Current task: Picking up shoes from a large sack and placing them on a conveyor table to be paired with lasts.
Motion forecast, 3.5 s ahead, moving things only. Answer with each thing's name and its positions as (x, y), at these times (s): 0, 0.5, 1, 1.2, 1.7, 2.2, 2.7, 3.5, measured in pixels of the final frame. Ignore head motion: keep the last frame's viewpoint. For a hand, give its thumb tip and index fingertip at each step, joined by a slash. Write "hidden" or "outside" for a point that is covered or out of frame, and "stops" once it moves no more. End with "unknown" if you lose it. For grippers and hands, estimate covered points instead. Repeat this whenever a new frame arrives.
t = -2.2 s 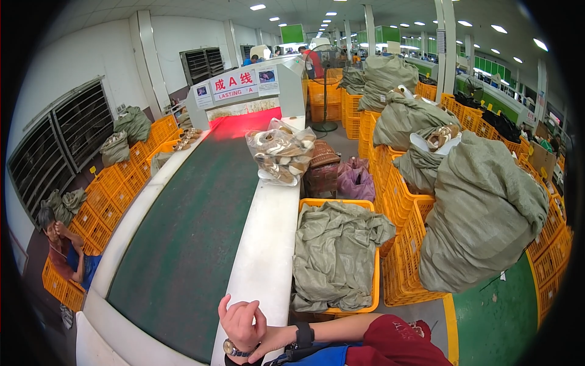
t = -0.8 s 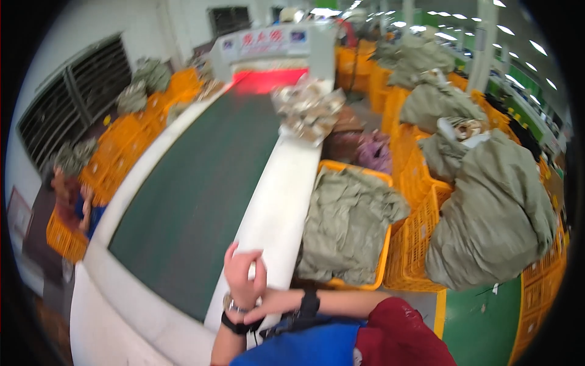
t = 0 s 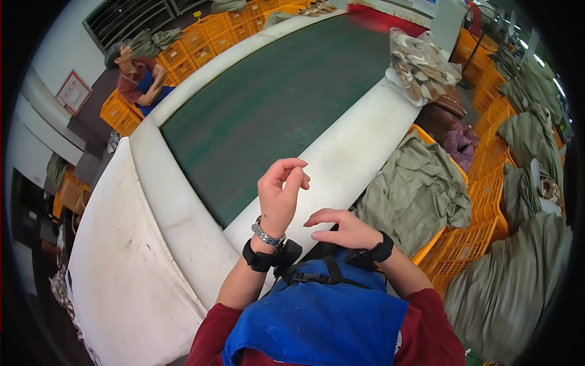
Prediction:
left hand: (298, 169)/(305, 165) (287, 160)/(292, 155) (261, 160)/(267, 149) (253, 161)/(260, 146) (304, 138)/(319, 128) (311, 132)/(339, 125) (313, 132)/(335, 126) (378, 172)/(380, 165)
right hand: (317, 234)/(310, 224) (314, 251)/(295, 237) (312, 238)/(294, 237) (303, 259)/(291, 249) (305, 243)/(308, 224) (310, 243)/(302, 229) (310, 241)/(301, 230) (321, 232)/(314, 210)

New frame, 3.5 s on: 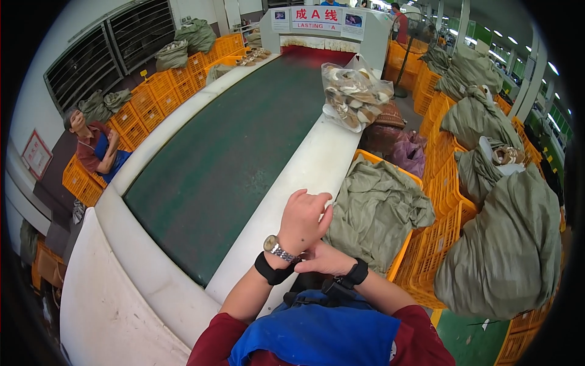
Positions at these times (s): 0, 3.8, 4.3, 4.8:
left hand: (328, 205)/(328, 199) (349, 255)/(356, 251) (353, 261)/(362, 253) (346, 253)/(352, 250)

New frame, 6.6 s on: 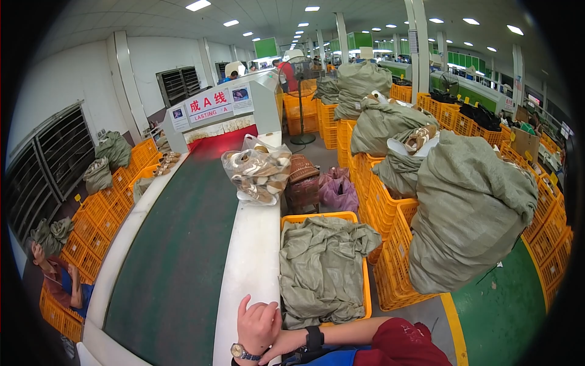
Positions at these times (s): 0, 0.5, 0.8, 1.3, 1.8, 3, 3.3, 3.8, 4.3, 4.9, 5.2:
left hand: (275, 311)/(276, 306) (276, 312)/(277, 307) (273, 307)/(273, 303) (259, 304)/(259, 300) (229, 279)/(232, 274) (199, 295)/(202, 279) (196, 294)/(202, 278) (200, 292)/(205, 276) (198, 290)/(204, 278) (200, 290)/(205, 278) (202, 295)/(208, 282)

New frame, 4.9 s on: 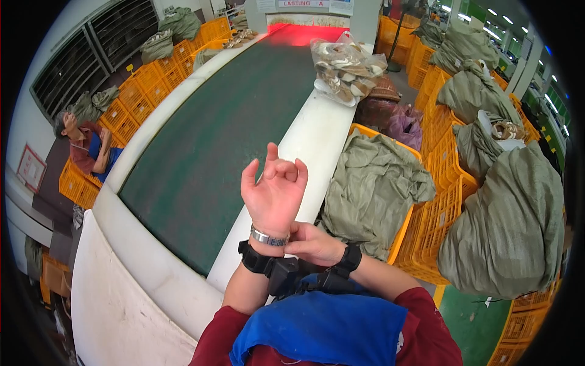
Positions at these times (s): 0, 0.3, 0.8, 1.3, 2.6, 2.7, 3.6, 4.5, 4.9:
right hand: (282, 247)/(267, 233) (279, 256)/(265, 238) (281, 248)/(267, 237) (279, 251)/(265, 239) (282, 257)/(265, 243) (283, 257)/(267, 243) (277, 261)/(259, 244) (265, 289)/(241, 293) (267, 322)/(246, 330)

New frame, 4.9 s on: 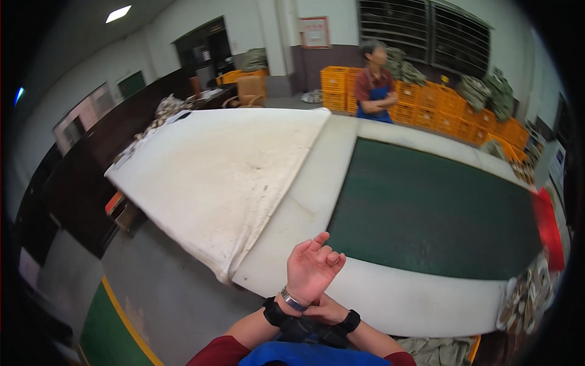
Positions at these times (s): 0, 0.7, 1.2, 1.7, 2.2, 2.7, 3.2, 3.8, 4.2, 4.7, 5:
left hand: (308, 241)/(325, 233) (159, 258)/(163, 245) (134, 292)/(132, 277) (134, 333)/(129, 318) (140, 350)/(133, 337) (143, 352)/(136, 339) (146, 346)/(140, 332) stops
right hand: (302, 311)/(289, 293) (208, 312)/(199, 302) (200, 329)/(189, 326) (207, 356)/(198, 357) outside (220, 365)/outside outside/(201, 365) (222, 358)/(212, 359) stops

